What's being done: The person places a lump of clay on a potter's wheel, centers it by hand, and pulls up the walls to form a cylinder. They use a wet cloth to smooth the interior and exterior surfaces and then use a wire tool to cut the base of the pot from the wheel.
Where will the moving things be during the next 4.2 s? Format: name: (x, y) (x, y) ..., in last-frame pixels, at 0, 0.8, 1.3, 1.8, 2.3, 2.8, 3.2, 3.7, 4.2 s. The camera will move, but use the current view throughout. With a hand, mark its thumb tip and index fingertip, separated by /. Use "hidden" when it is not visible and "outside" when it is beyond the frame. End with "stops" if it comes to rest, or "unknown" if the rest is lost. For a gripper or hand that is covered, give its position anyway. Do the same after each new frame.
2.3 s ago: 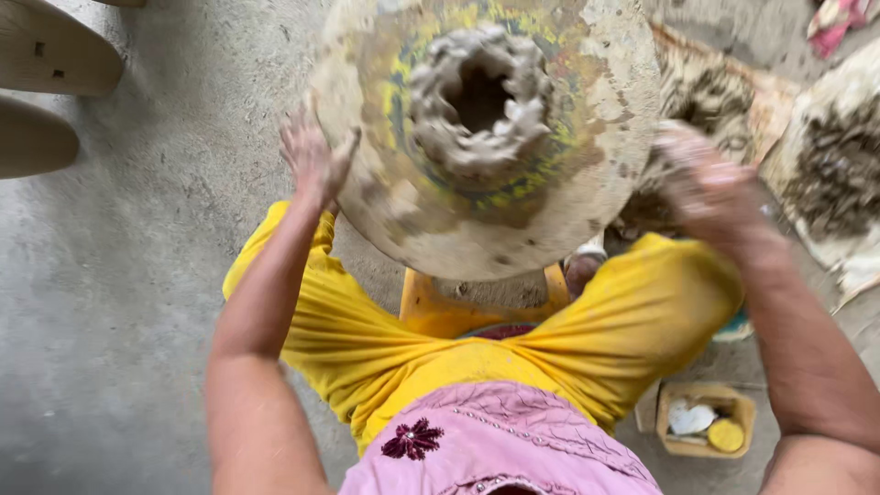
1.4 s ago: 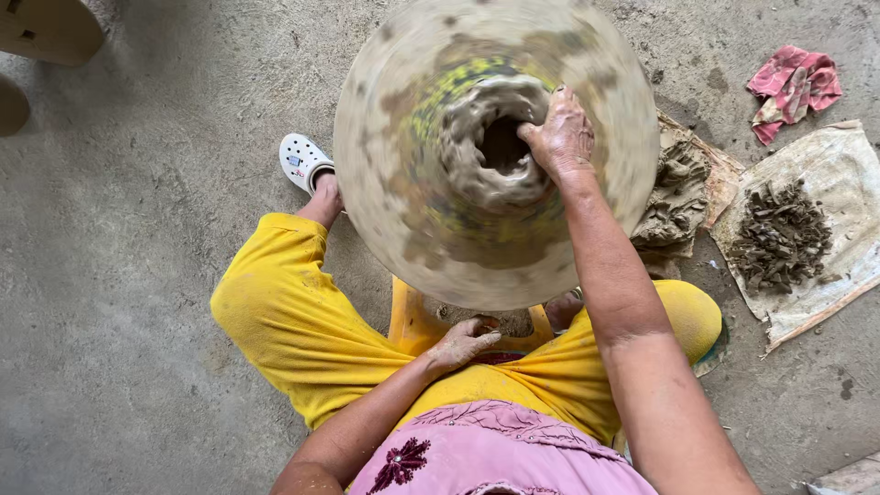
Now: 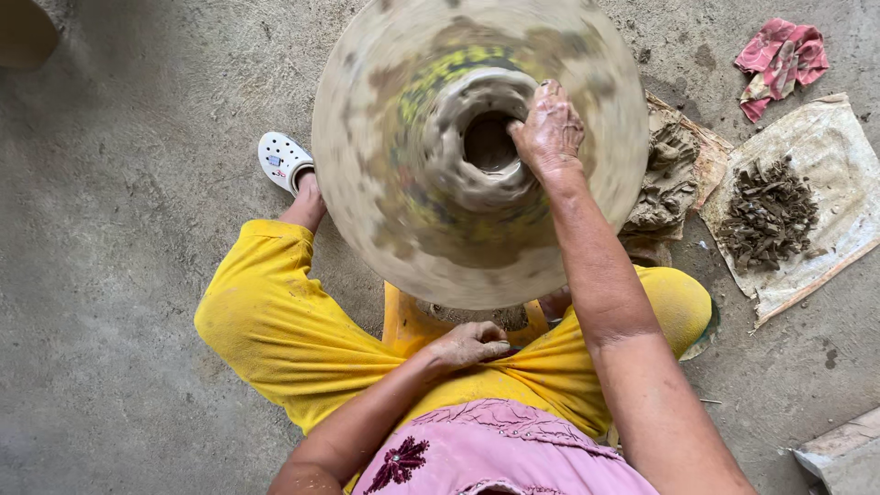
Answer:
left hand: (506, 341)/(502, 332) (406, 269)/(364, 269) (352, 158)/(294, 139) (326, 131)/(259, 115) (492, 337)/(487, 328) (494, 344)/(490, 324) (494, 349)/(492, 325) (493, 348)/(490, 324) (392, 157)/(376, 138)

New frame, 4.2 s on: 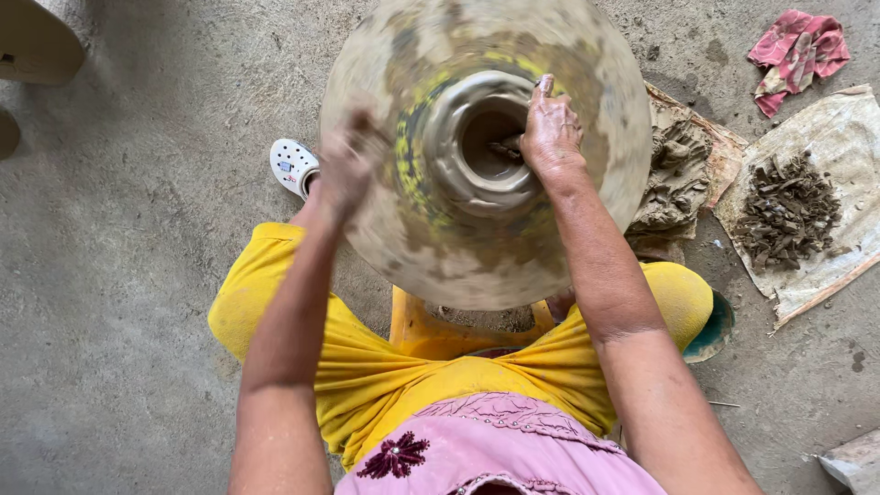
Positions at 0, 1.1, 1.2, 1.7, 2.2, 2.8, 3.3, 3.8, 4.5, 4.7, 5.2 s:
round potter's wheel: (485, 148) (478, 140) (475, 141) (464, 136) (476, 146) (479, 143) (479, 141) (473, 141) (496, 140) stops
wet clay pot: (490, 142) (482, 135) (483, 137) (481, 137) (483, 141) (486, 141) (485, 137) (478, 135) (511, 143) stops
small scrap of wet clay: hidden (505, 142) (505, 142) (505, 137) (506, 141) (504, 142) (497, 138) (493, 143) (759, 148) (756, 195) hidden
left hand: (392, 154)/(376, 136) (459, 290)/(458, 301) (499, 329)/(500, 322) (465, 283)/(470, 266) (383, 251)/(376, 254) (492, 334)/(489, 324) (492, 333)/(489, 323) (489, 330)/(485, 318) (477, 326)/(474, 312) (465, 328)/(461, 314) (468, 340)/(468, 321)
right hand: (519, 139)/(552, 75) (523, 133)/(550, 66) (523, 133)/(547, 65) (528, 129)/(546, 56) (532, 129)/(541, 58) (524, 132)/(547, 54) (508, 136)/(554, 52) (495, 142)/(550, 59) (802, 127)/(803, 116) (801, 168)/(801, 159) (715, 200)/(721, 181)

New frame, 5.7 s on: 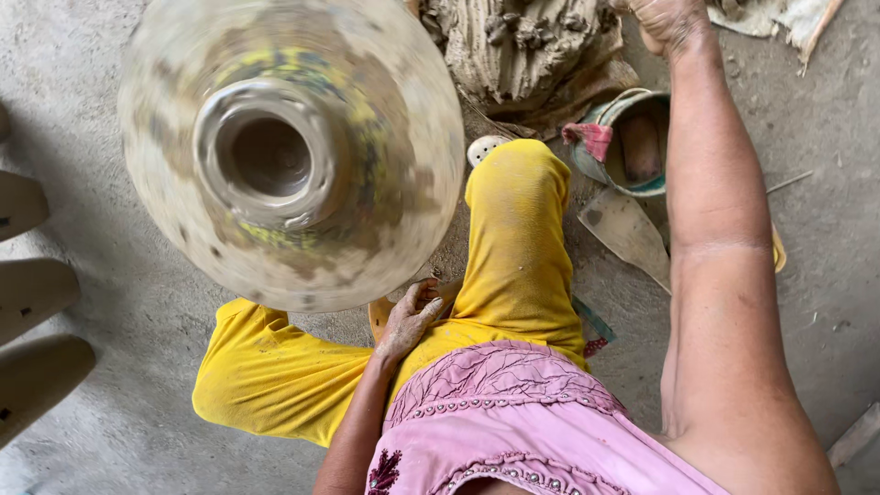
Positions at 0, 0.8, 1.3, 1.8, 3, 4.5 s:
left hand: (439, 302)/(435, 282) (428, 305)/(421, 287) (426, 308)/(418, 290) (425, 307)/(419, 288) (429, 315)/(420, 298) (427, 319)/(416, 302)
right hand: (601, 4)/(589, 3) (595, 139)/(600, 128) (564, 220)/(587, 199) (559, 151)/(557, 135) (610, 169)/(598, 169) (605, 170)/(595, 171)

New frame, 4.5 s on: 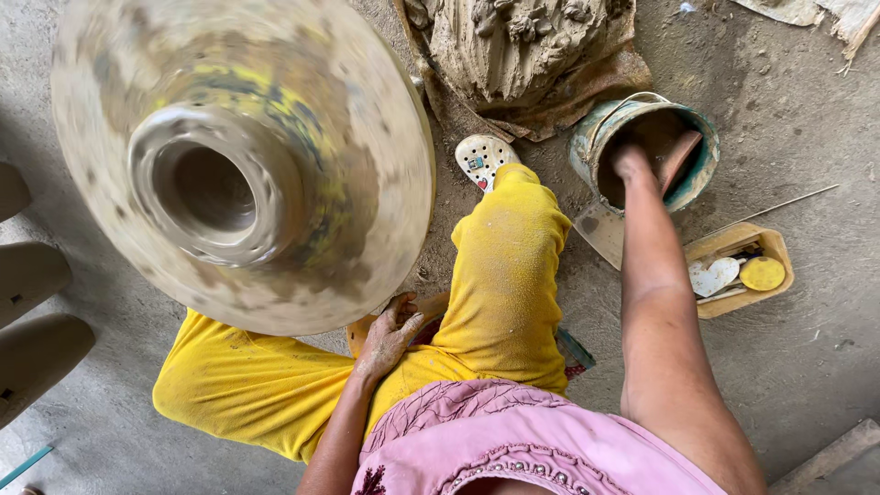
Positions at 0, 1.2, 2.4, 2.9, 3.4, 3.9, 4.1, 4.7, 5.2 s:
round potter's wheel: (243, 151) (243, 151) (243, 151) (243, 151) (243, 151) (243, 151) (274, 122) (323, 86) (315, 127)
wet red patterned cloth strip: hidden (696, 108) (822, 200) outside (806, 16) outside outside (178, 77) (288, 115)
left hand: (420, 317)/(412, 296) (407, 325)/(398, 294) (787, 158)/(788, 149) (871, 88)/outside outside outside (141, 215)/(99, 218) (321, 245)/(303, 255) (209, 207)/(175, 214)
right hand: (635, 143)/(624, 144) (694, 112)/(680, 110) (735, 170)/(753, 182) (659, 140)/(663, 123) (651, 138)/(665, 101) (444, 17)/outside (325, 17)/outside outside (272, 102)/(262, 14)

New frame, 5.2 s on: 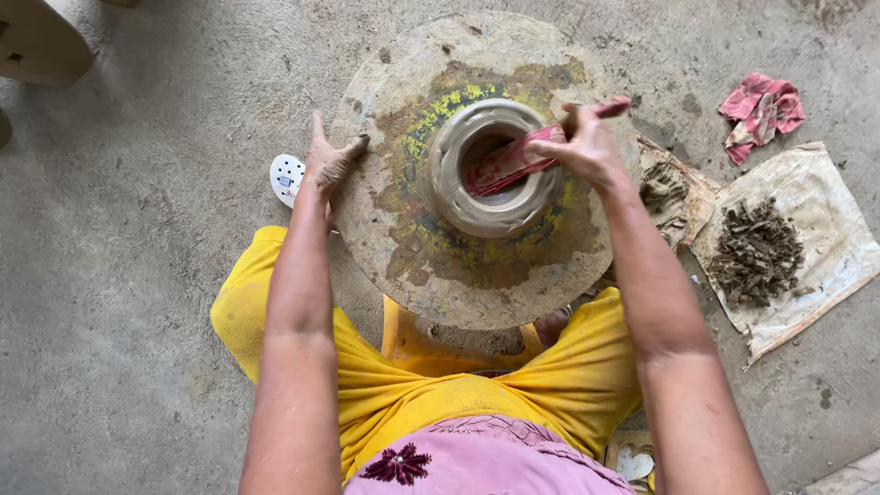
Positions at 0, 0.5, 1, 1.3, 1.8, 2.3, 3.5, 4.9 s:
wet clay pot: (494, 166) (489, 155) (491, 153) (493, 147) (492, 145) (494, 147) stops
left hand: (368, 134)/(312, 106) (374, 217)/(332, 216) (341, 167)/(304, 165) (400, 261)/(362, 260) (373, 220)/(347, 220) (374, 228)/(336, 229) (388, 229)/(363, 226) (479, 306)/(483, 293)
right hand: (537, 146)/(569, 113) (519, 155)/(540, 125) (523, 149)/(546, 116) (524, 144)/(545, 116) (525, 144)/(541, 123) (524, 144)/(544, 121) (532, 144)/(549, 126) (533, 146)/(550, 129)

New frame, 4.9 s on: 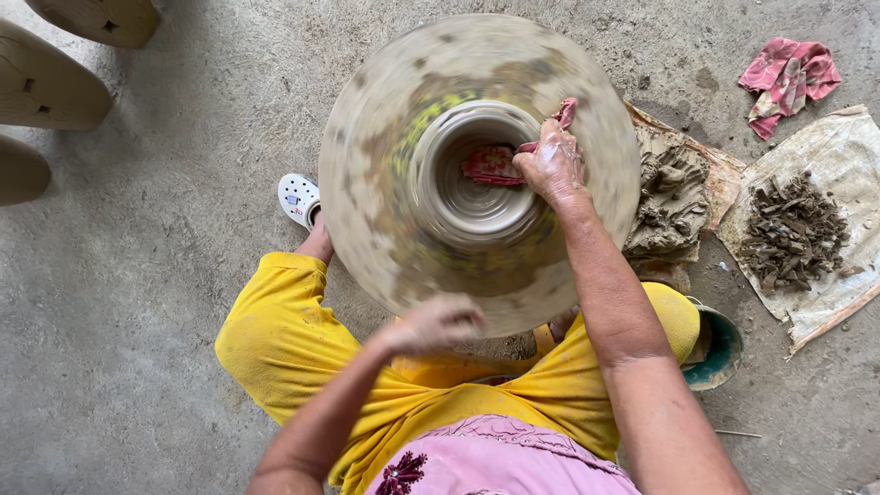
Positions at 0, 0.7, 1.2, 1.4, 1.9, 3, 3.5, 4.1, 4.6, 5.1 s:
left hand: (472, 330)/(477, 315) (349, 244)/(313, 243) (466, 334)/(463, 349) (490, 354)/(491, 349) (491, 363)/(490, 349) (417, 297)/(383, 293) (370, 250)/(352, 255) (491, 369)/(492, 349) (488, 375)/(483, 355) (360, 213)/(308, 216)

